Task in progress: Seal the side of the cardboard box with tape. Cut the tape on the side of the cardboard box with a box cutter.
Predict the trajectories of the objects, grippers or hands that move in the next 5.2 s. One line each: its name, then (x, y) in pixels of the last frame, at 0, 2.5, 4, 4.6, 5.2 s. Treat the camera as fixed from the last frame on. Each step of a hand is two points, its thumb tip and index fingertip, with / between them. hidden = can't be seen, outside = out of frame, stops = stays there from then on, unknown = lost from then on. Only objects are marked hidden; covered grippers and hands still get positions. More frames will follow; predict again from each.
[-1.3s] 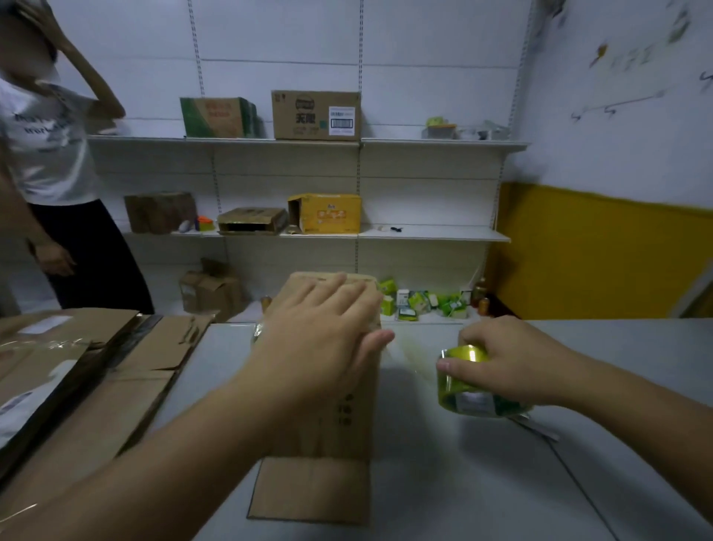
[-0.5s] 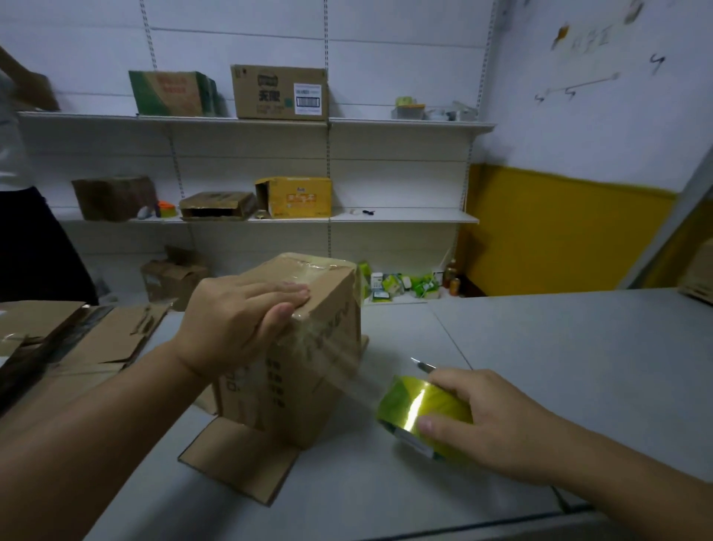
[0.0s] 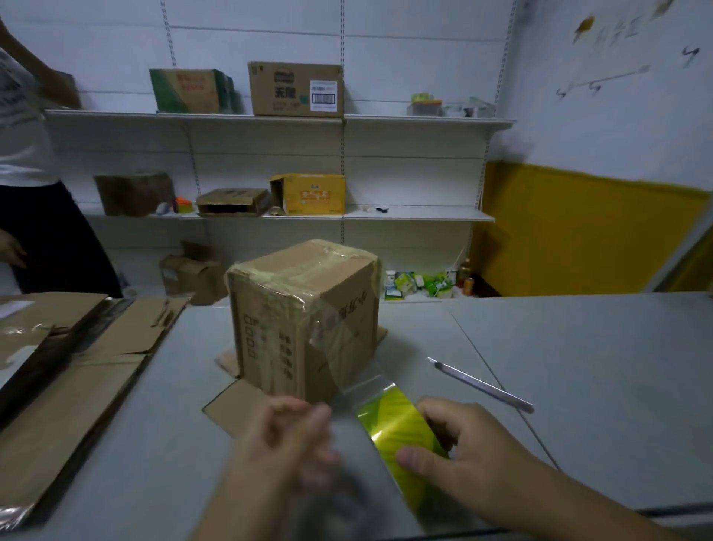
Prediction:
small cardboard box with black lettering: (303, 323) (303, 323) (303, 323) (303, 323) (340, 339)
yellow-green tape roll: (410, 448) (334, 471) (303, 479) (276, 473) (314, 471)
metal box cutter: (482, 385) (347, 349) (321, 347) (367, 266) (298, 318)
left hand: (329, 399)/(308, 403) (357, 416)/(360, 427) (335, 440)/(337, 427) (287, 438)/(308, 430) (313, 401)/(333, 403)
right hand: (386, 453)/(387, 435) (379, 401)/(360, 368) (333, 358)/(340, 366) (337, 278)/(354, 299) (276, 337)/(292, 312)

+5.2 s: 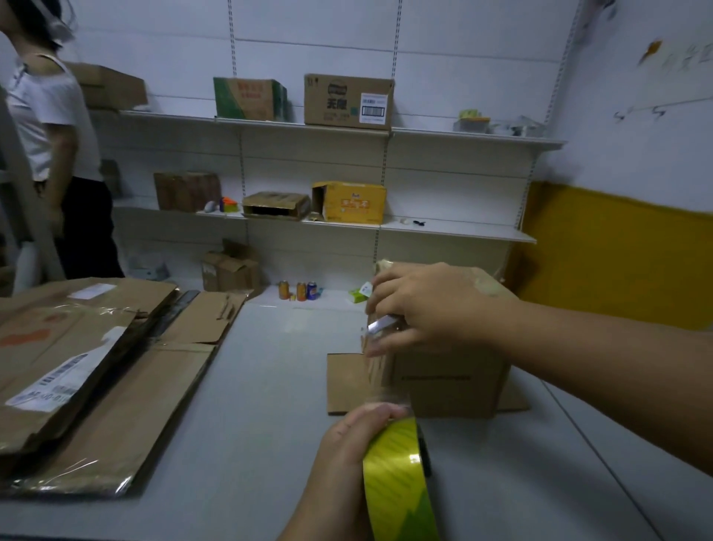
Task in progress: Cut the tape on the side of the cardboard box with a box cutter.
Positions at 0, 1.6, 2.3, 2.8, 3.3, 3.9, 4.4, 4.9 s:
small cardboard box with black lettering: (435, 351) (440, 351) (450, 351) (461, 349) (456, 288) (501, 338) stops
yellow-green tape roll: (398, 480) (400, 487) (398, 477) (394, 478) (391, 479) (426, 454) (447, 477) (436, 468)
metal box cutter: (382, 326) (390, 327) (383, 312) (400, 304) (552, 312) (638, 397) (471, 381) (419, 391)
left hand: (394, 410)/(416, 414) (382, 415)/(405, 420) (369, 410)/(401, 424) unknown
right hand: (362, 343)/(367, 319) (382, 341)/(397, 324) (371, 331)/(396, 312) (393, 330)/(405, 314) (517, 322)/(531, 328) (583, 387)/(609, 420) (418, 398)/(415, 398) (384, 403)/(391, 414)

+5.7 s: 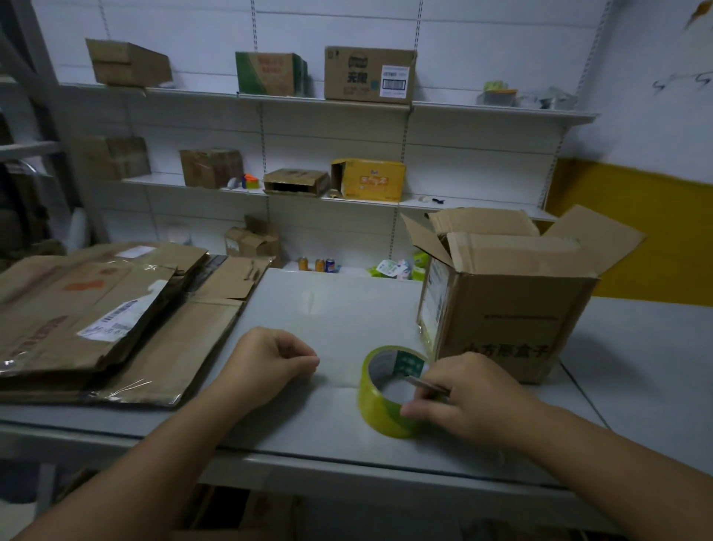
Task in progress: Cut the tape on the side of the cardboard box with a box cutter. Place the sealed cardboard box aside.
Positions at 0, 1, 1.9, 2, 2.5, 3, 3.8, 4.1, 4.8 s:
small cardboard box with black lettering: (504, 299) (504, 299) (559, 301) (540, 305) (541, 302) outside outside outside outside
yellow-green tape roll: (394, 390) (381, 379) stops
metal box cutter: (429, 386) (603, 266) (612, 416) stops
left hand: (318, 357)/(320, 358) (351, 267)/(369, 262) (543, 292)/(555, 290) (533, 277)/(531, 251) (519, 300)/(488, 241) outside outside outside (613, 281)/(593, 253)
right hand: (396, 411)/(412, 406) (608, 277)/(581, 309) (611, 228)/(621, 201) (608, 247)/(621, 215) (626, 264)/(554, 280) outside outside outside (639, 318)/(633, 283)

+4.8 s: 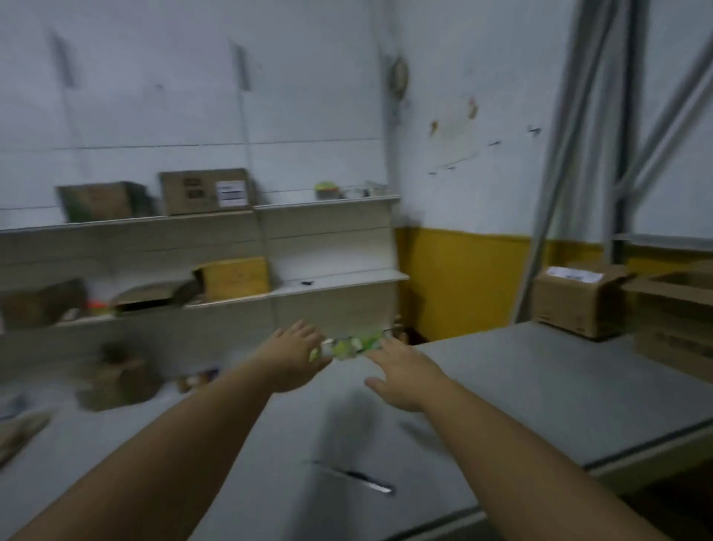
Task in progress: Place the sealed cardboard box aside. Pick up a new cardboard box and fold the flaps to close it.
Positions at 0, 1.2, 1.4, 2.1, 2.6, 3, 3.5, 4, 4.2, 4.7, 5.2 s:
yellow-green tape roll: (101, 538) (101, 538) (101, 538) (101, 538) outside outside stops
cardboard box with red print and white label: hidden outside outside (103, 327) (188, 375) (216, 381) (207, 390) (231, 391) (228, 389) (248, 404) (244, 412)
left hand: (334, 352)/(329, 329) outside outside (98, 407)/(82, 380) (142, 512)/(155, 507) (62, 403)/(64, 424) (156, 356)/(138, 329) (198, 366)/(151, 313) (190, 361)/(145, 303) (185, 352)/(203, 356) (206, 346)/(212, 362)
right hand: (363, 376)/(366, 345) outside outside (238, 298)/(230, 281) (255, 291)/(240, 279) (274, 297)/(257, 293) (316, 324)/(299, 328) (295, 296)/(296, 325) (281, 291)/(288, 323) (276, 337)/(291, 319) (262, 332)/(270, 329)

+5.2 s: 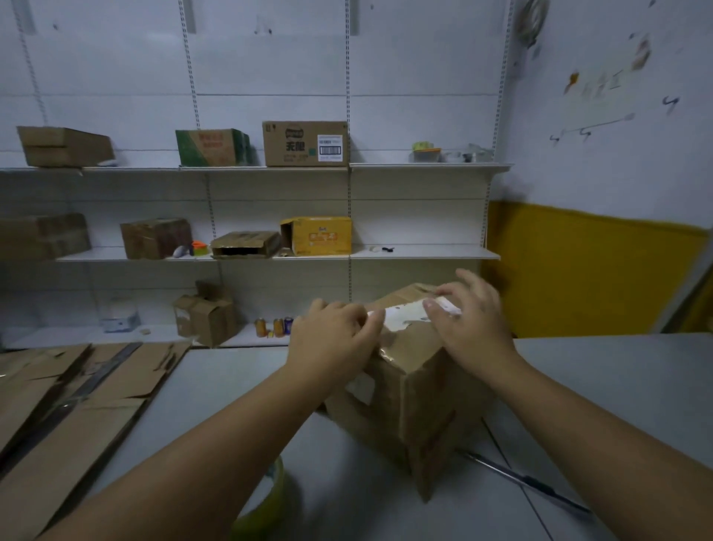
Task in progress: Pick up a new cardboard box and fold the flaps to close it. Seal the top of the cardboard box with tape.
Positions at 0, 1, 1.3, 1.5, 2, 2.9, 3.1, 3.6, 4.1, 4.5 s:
yellow-green tape roll: (263, 502) (263, 502) (263, 502) (263, 502) (263, 502) (234, 507) (289, 480) outside (394, 486) (365, 514)
cardboard box with red print and white label: (410, 385) (387, 404) (379, 406) (390, 406) (374, 383) stops
left hand: (381, 307)/(375, 324) (425, 433)/(412, 367) (424, 431)/(406, 379) (408, 415)/(409, 408) (144, 488)/(160, 452) (195, 496)/(203, 495) (216, 459)/(233, 448) (282, 456)/(296, 454) (365, 329)/(374, 327) (364, 209)/(374, 200)
right hand: (428, 299)/(431, 297) (382, 354)/(381, 324) (369, 355)/(370, 327) (368, 354)/(369, 331) (247, 406)/(250, 404) outside/(240, 530) (225, 520)/(274, 508) outside (369, 516)/outside outside/(342, 502)

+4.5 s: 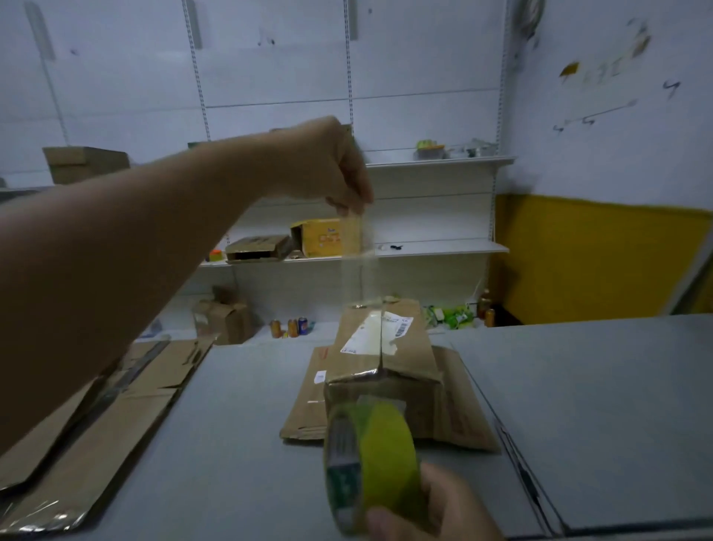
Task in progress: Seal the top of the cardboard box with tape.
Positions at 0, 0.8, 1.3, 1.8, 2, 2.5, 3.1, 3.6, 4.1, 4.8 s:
yellow-green tape roll: (373, 466) hidden hidden hidden hidden hidden hidden (405, 490) (388, 460) (388, 453)
metal box cutter: (526, 477) (526, 477) (526, 477) (526, 477) (526, 477) (526, 477) (526, 477) (526, 477) (509, 437) (461, 380)
cardboard box with red print and white label: (382, 368) (382, 368) (382, 368) hidden hidden hidden (390, 393) (386, 381) (384, 366) (384, 366)

